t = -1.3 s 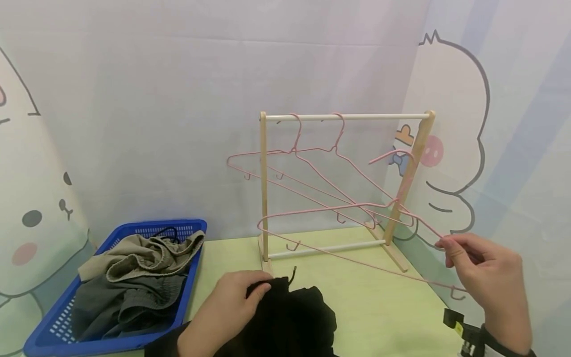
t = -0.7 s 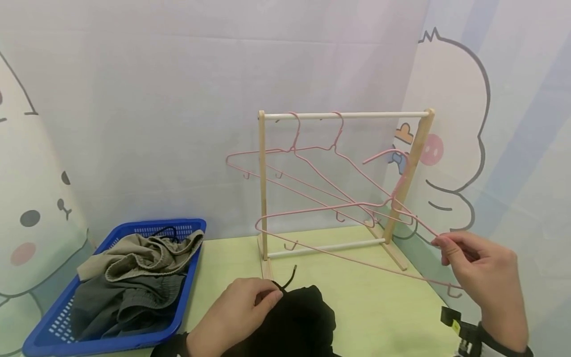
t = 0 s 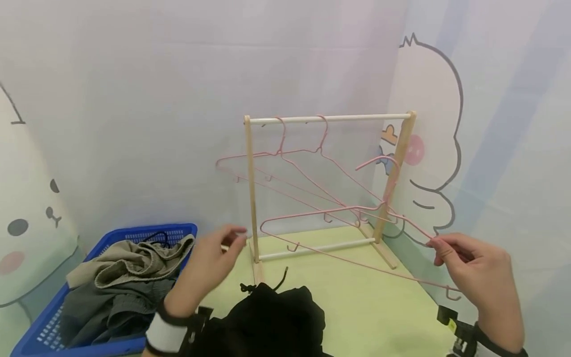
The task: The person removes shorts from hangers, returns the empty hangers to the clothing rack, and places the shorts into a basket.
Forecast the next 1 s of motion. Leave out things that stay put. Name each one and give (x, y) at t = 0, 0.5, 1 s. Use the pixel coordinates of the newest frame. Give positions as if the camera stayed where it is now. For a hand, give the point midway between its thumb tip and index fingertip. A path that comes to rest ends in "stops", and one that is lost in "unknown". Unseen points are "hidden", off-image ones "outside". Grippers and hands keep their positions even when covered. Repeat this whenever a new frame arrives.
pink wire hanger: (368, 231) (388, 231) (440, 191)
left hand: (253, 234) (254, 184) (257, 185)
right hand: (432, 242) (460, 246) (525, 201)

